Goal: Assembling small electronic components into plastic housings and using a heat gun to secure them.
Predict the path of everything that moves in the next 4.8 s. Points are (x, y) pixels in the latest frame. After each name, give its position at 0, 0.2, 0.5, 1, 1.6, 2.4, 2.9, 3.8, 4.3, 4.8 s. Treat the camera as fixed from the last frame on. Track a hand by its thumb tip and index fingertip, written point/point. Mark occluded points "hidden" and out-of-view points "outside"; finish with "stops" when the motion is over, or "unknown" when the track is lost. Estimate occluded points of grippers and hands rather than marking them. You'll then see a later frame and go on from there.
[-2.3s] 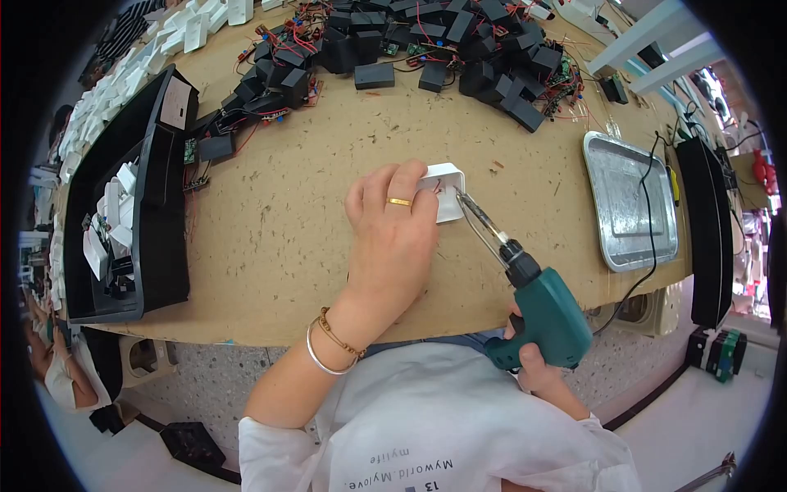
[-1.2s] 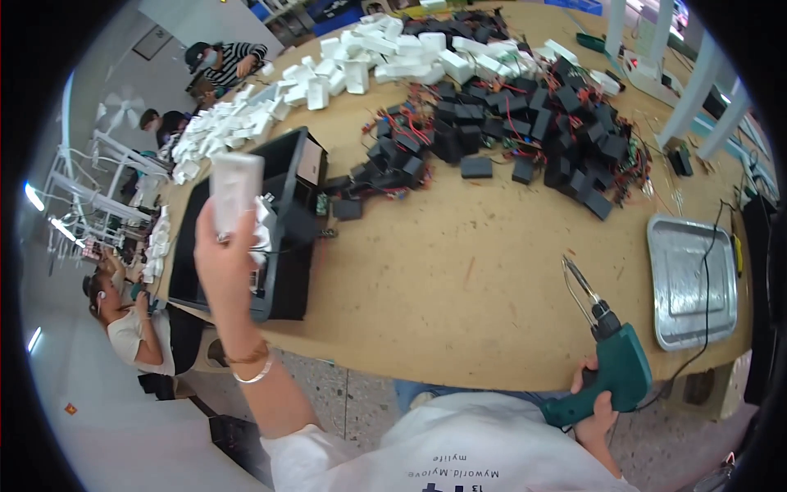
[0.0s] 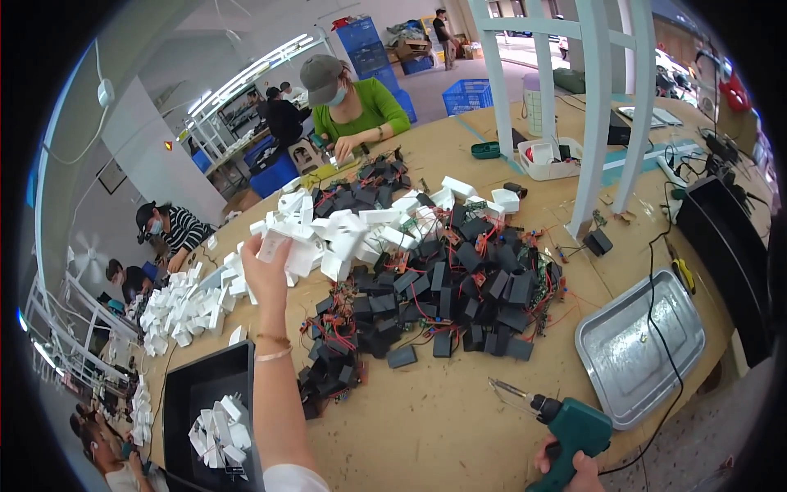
green soldering gun: (575, 427) (585, 416) (588, 410) (592, 409) (592, 407) (591, 405) (589, 409) (558, 461) (545, 454) (540, 450)
white plastic housing: (275, 247) (368, 359) (449, 419) (437, 424) (437, 424) (437, 424) (437, 424) (453, 413) stops
black module with wired circuit board: hidden hidden hidden (332, 381) (358, 450) (356, 451) (364, 460) (383, 481) stops
left hand: (280, 243)/(263, 236) (372, 338)/(370, 320) (446, 427)/(441, 399) (315, 394)/(309, 386) (340, 441)/(332, 412) (355, 422)/(363, 418) (381, 449)/(387, 445) (442, 436)/(439, 435) (444, 435)/(441, 425) (445, 435)/(442, 425)
right hand: (579, 453)/(544, 443) (594, 441)/(558, 428) (597, 437)/(562, 419) (600, 433)/(566, 417) unknown

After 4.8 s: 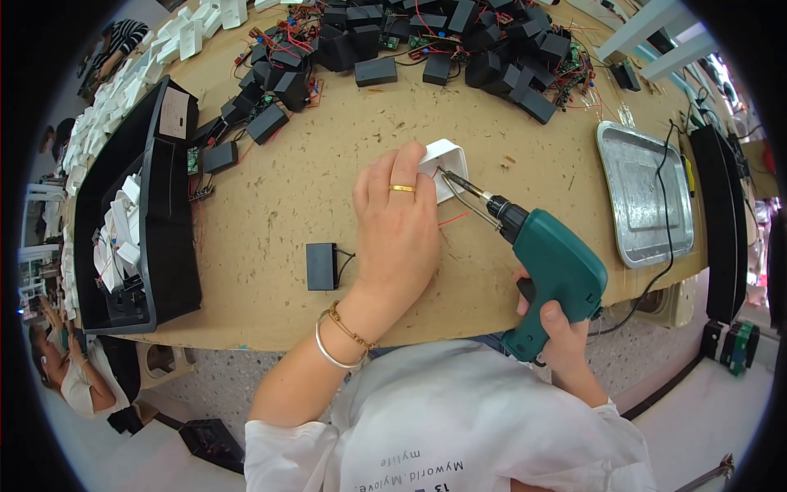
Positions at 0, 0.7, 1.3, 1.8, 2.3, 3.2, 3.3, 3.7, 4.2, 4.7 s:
green soldering gun: (553, 255) (554, 250) (557, 254) (592, 279) (568, 273) (554, 256) (555, 256) (553, 255) (566, 265) (602, 269)
right hand: (548, 306)/(530, 260) (543, 300)/(531, 268) (550, 303)/(533, 261) (600, 333)/(551, 286) (576, 331)/(534, 277) (555, 312)/(527, 262) (556, 312)/(527, 262) (556, 310)/(526, 263) (568, 319)/(531, 268) (617, 320)/(557, 273)

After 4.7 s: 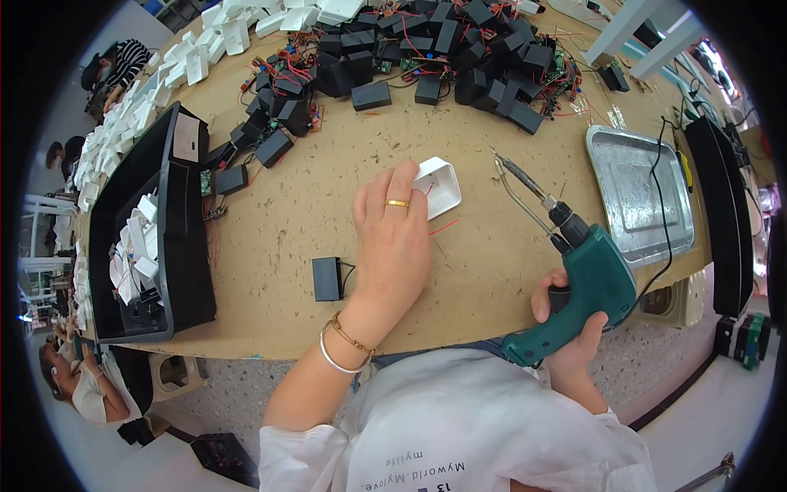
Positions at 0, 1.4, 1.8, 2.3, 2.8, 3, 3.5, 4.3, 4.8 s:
green soldering gun: (595, 271) (600, 293) (577, 315) (559, 291) (560, 289) (561, 288) (561, 290) (565, 295) (555, 293)
white plastic housing: (434, 187) (452, 219) (454, 217) stops
left hand: (414, 218)/(415, 199) (437, 233)/(433, 227) (436, 235)/(435, 223) (441, 231)/(437, 222) (442, 229)/(437, 222) (440, 232)/(437, 224) (439, 233)/(437, 224) (438, 233)/(439, 221) (439, 232)/(438, 216)
right hand: (612, 320)/(552, 278) (609, 341)/(558, 289) (573, 364)/(541, 310) (547, 346)/(536, 295) (545, 341)/(536, 299) (548, 338)/(537, 300) (547, 340)/(539, 296) (554, 346)/(539, 295) (543, 347)/(533, 296)

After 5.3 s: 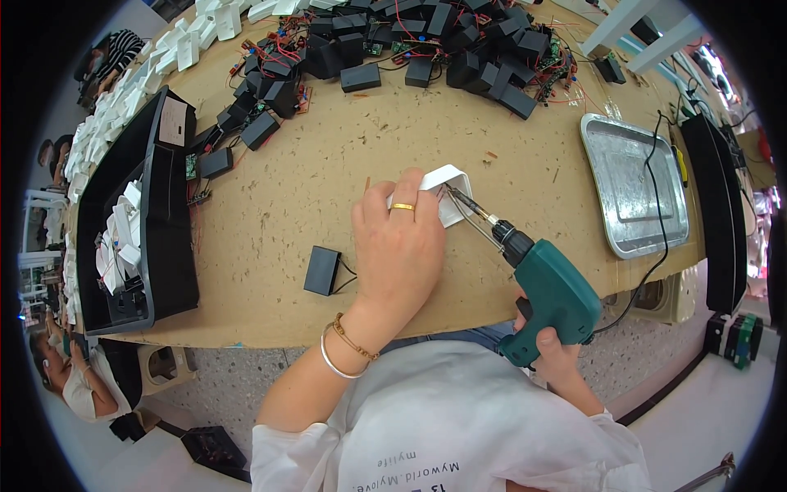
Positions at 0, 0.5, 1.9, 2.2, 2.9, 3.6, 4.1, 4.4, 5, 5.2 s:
green soldering gun: (552, 283) (556, 285) (554, 283) (560, 288) (574, 287) (577, 284) (588, 258) (596, 239) (600, 224) (602, 216)
white plastic housing: (444, 196) (445, 196) (445, 195) (446, 195) (443, 197) (428, 200) (68, 230) hidden hidden hidden
white plastic housing: hidden hidden hidden hidden hidden hidden hidden hidden outside (361, 27)
left hand: (427, 214)/(425, 202) (427, 213)/(426, 203) (429, 210)/(427, 201) (427, 215)/(428, 203) (427, 216)/(426, 202) (430, 235)/(402, 168) (62, 234)/(74, 224) (109, 169)/(88, 186) outside (350, 26)/(368, 39)
right hand: (541, 337)/(528, 284) (544, 337)/(529, 286) (545, 339)/(528, 283) (554, 340)/(531, 287) (579, 337)/(538, 287) (584, 334)/(537, 285) (614, 292)/(558, 269) (622, 274)/(564, 254) (619, 252)/(573, 238) (621, 245)/(578, 228)

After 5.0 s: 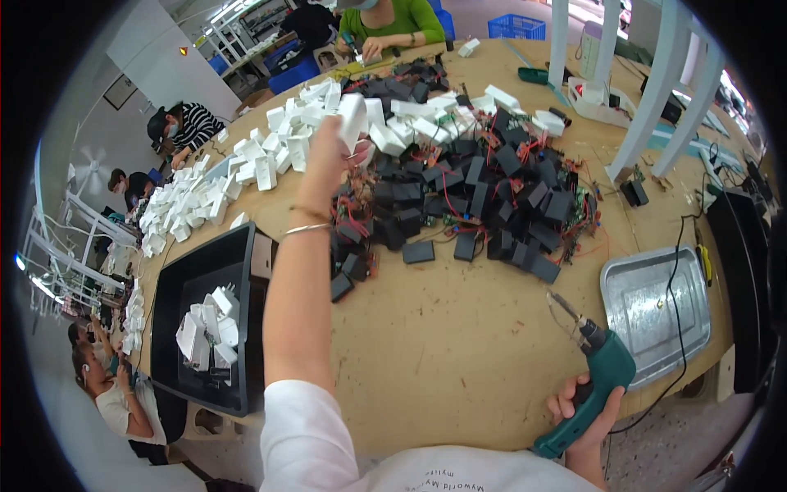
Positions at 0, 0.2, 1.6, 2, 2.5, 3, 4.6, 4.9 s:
green soldering gun: (609, 363) (610, 356) (610, 355) (609, 355) (609, 354) (605, 351) (596, 413) (573, 416)
white plastic housing: (350, 121) (411, 227) (434, 345) (434, 345) (434, 345) (434, 345) (472, 350) (467, 348)
black module with wired circuit board: hidden hidden (319, 395) (360, 391) (351, 398) (347, 411) (401, 397) (401, 397)
left hand: (347, 116)/(354, 123) (402, 224)/(418, 222) (322, 385)/(316, 380) (346, 371)/(321, 366) (342, 367)/(325, 336) (339, 347)/(329, 345) (472, 364)/(464, 365) (466, 364)/(458, 365)

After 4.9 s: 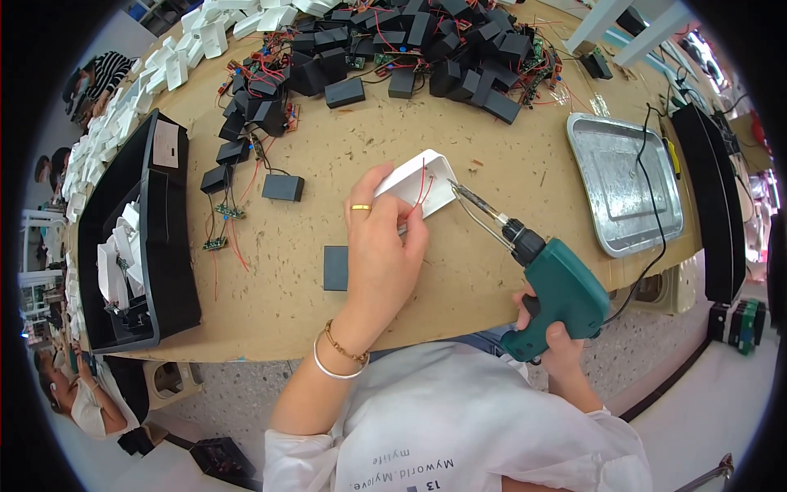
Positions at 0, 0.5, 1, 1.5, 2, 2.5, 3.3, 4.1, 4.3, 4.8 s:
green soldering gun: (561, 282) (545, 277) (549, 282) (547, 281) (545, 281) (539, 282) (541, 284) (541, 287) stops
left hand: (416, 216)/(406, 216) (418, 220)/(409, 222) (421, 224)/(414, 227) (425, 227)/(416, 231) (423, 228)/(414, 232) (423, 228)/(415, 232) (422, 228)/(413, 232) (423, 229)/(414, 233) (421, 227)/(412, 230) (426, 217)/(414, 219)
right hand: (556, 330)/(527, 285) (532, 325)/(518, 276) (535, 329)/(521, 282) (535, 327)/(520, 283) (533, 329)/(520, 283) (519, 329)/(514, 291) (518, 330)/(515, 292) (520, 333)/(514, 296) (525, 336)/(517, 290) (525, 337)/(518, 287)

